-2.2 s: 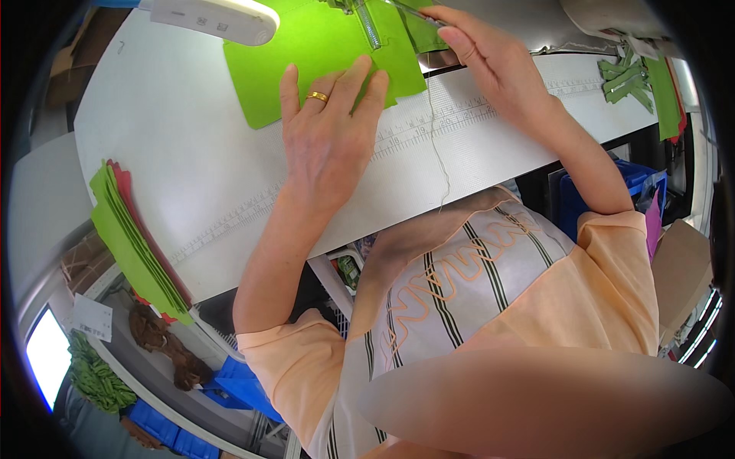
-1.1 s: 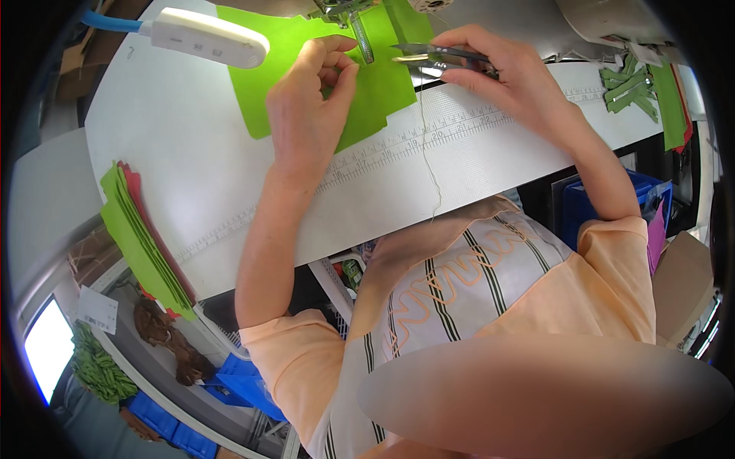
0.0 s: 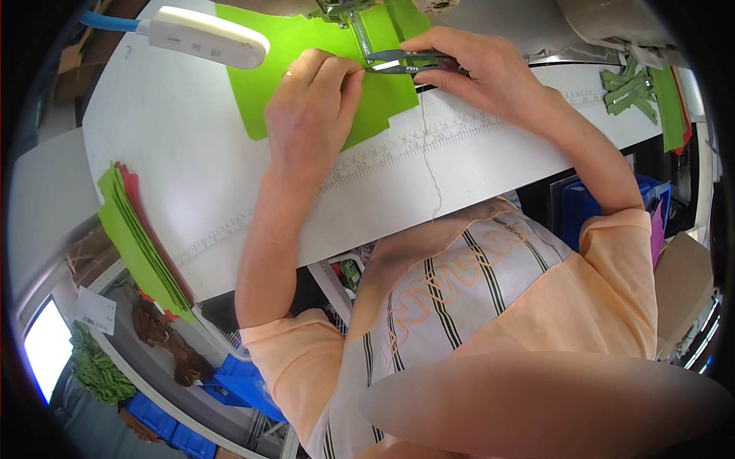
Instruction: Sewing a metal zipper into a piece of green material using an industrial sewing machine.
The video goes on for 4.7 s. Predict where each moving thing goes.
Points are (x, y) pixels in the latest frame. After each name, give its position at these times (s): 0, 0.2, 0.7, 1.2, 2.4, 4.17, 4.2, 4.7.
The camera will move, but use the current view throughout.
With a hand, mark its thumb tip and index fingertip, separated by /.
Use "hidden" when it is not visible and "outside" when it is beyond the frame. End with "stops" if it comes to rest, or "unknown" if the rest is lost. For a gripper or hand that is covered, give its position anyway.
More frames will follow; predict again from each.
green fabric panel with metal zipper: (330, 63) (330, 63) (330, 63) (330, 63) (322, 55) (377, 165) stops
metal thread snips: (413, 62) (412, 62) (413, 58) (414, 60) (517, 30) stops
left hand: (356, 76)/(351, 73) (357, 75)/(352, 72) (356, 73)/(349, 70) (361, 74)/(351, 73) (362, 123)/(370, 87) (342, 235)/(352, 214) stops
right hand: (424, 77)/(408, 46) (422, 76)/(409, 51) (424, 71)/(406, 48) (426, 73)/(411, 52) (410, 63)/(377, 57) (481, 54)/(475, 52) (484, 53)/(478, 51) (500, 102)/(486, 78)

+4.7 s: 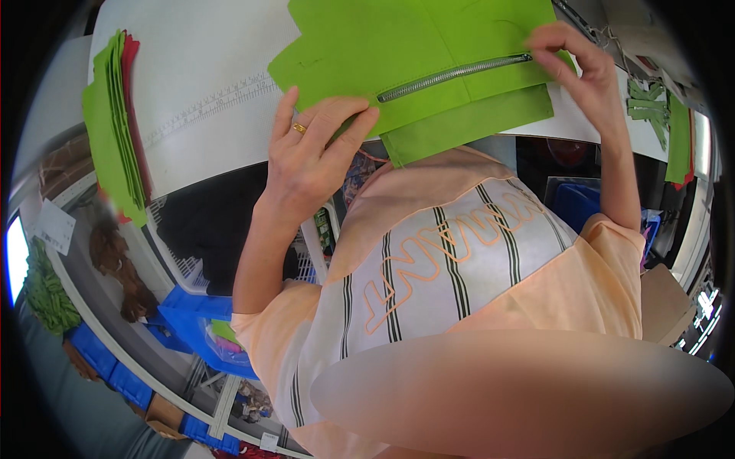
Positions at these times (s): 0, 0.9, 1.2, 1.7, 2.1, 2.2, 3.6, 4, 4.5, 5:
green fabric panel with metal zipper: (419, 55) (412, 61) (415, 62) (419, 66) (418, 67) (418, 67) (443, 47) (442, 45) (435, 52) (429, 63)
left hand: (351, 136)/(368, 113) (319, 131)/(336, 106) (320, 128)/(335, 108) (392, 153)/(405, 134) (389, 150)/(404, 133) (389, 150)/(404, 133) (362, 153)/(393, 137) (362, 155)/(387, 139) (362, 157)/(393, 137) (367, 156)/(397, 134)
right hand: (540, 60)/(532, 36) (504, 139)/(500, 103) (517, 133)/(506, 103) (549, 62)/(534, 37) (548, 62)/(534, 37) (548, 61)/(534, 37) (539, 67)/(536, 52) (537, 65)/(535, 51) (542, 64)/(534, 46) (547, 63)/(538, 44)

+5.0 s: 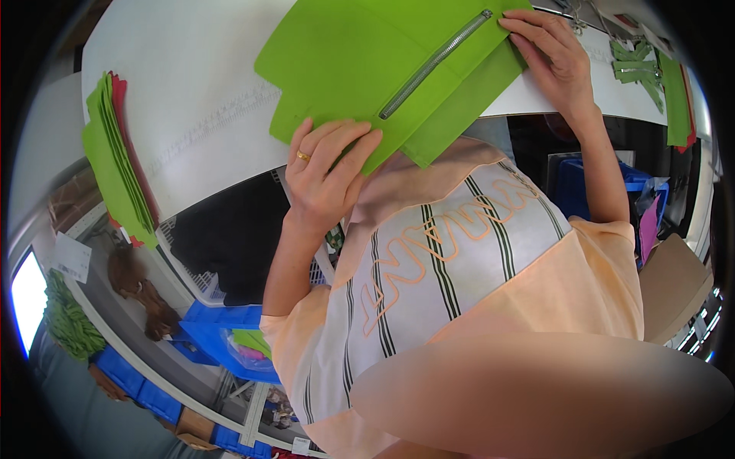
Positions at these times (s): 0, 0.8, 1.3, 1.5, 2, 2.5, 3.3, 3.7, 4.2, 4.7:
green fabric panel with metal zipper: (393, 60) (399, 55) (414, 60) (421, 72) (428, 59) (452, 58) (447, 73) (403, 59) (407, 53) (414, 69)
left hand: (351, 158)/(374, 133) (357, 121)/(362, 97) (389, 130)/(389, 106) (404, 135)/(405, 105) (425, 124)/(400, 132) (430, 145)/(404, 129) (427, 186)/(414, 164) (411, 154)/(406, 149) (412, 149)/(419, 130) (453, 204)/(410, 190)
right hand: (520, 37)/(506, 19) (489, 134)/(484, 118) (446, 133)/(435, 140) (452, 135)/(447, 137) (447, 128)/(450, 139) (450, 134)/(456, 146) (453, 201)/(471, 208) (448, 170)/(403, 149) (454, 159)/(422, 154) (486, 199)/(477, 213)

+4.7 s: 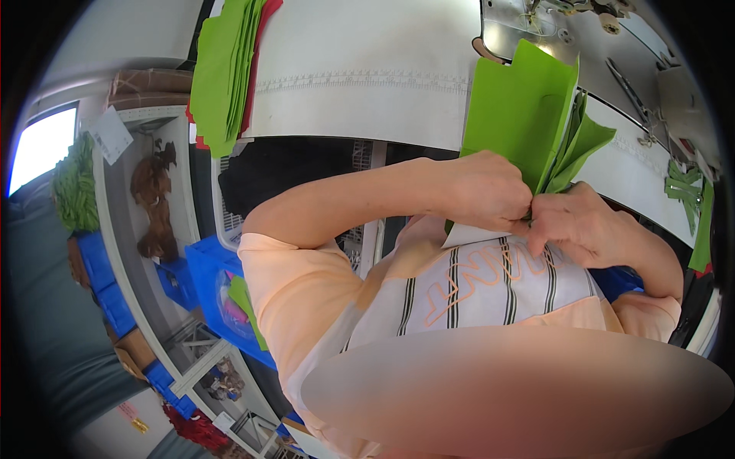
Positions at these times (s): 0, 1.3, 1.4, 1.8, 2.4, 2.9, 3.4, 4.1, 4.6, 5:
green fabric panel with metal zipper: (534, 124) (495, 82) (489, 80) (492, 88) (511, 98) (508, 97) (506, 95) (511, 97) (518, 96) (520, 98)
metal thread snips: (629, 93) (639, 114) (636, 173) (577, 191) (584, 190) (574, 176) (567, 172) (650, 154) (641, 149) (641, 149)
left hand: (518, 240)/(487, 217) (562, 153)/(531, 144) (567, 151)/(537, 142) (549, 149)/(526, 146) (543, 152)/(530, 147) (541, 153)/(530, 150) (539, 154)/(526, 152) (476, 126)/(474, 123) (503, 154)/(508, 142) (501, 173)/(505, 168)
right hand: (549, 241)/(542, 248) (646, 114)/(640, 99) (639, 155)/(622, 135) (585, 157)/(552, 159) (574, 169)/(542, 179) (562, 169)/(539, 176) (561, 168)/(540, 178) (623, 145)/(620, 146) (531, 189)/(527, 166) (516, 198)/(528, 185)

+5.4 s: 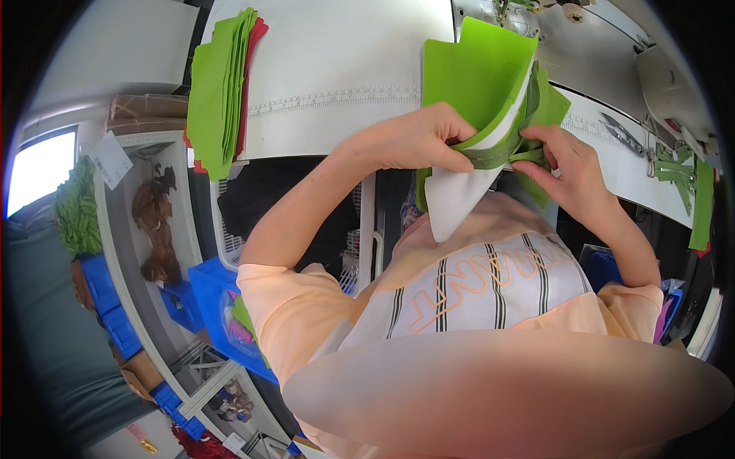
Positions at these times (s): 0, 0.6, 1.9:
green fabric panel with metal zipper: (491, 101) (518, 109) (469, 102)
left hand: (466, 175)/(469, 169) (487, 180)/(480, 170) (428, 160)/(408, 144)
right hand: (521, 170)/(534, 156) (507, 208)/(529, 203) (531, 125)/(530, 97)

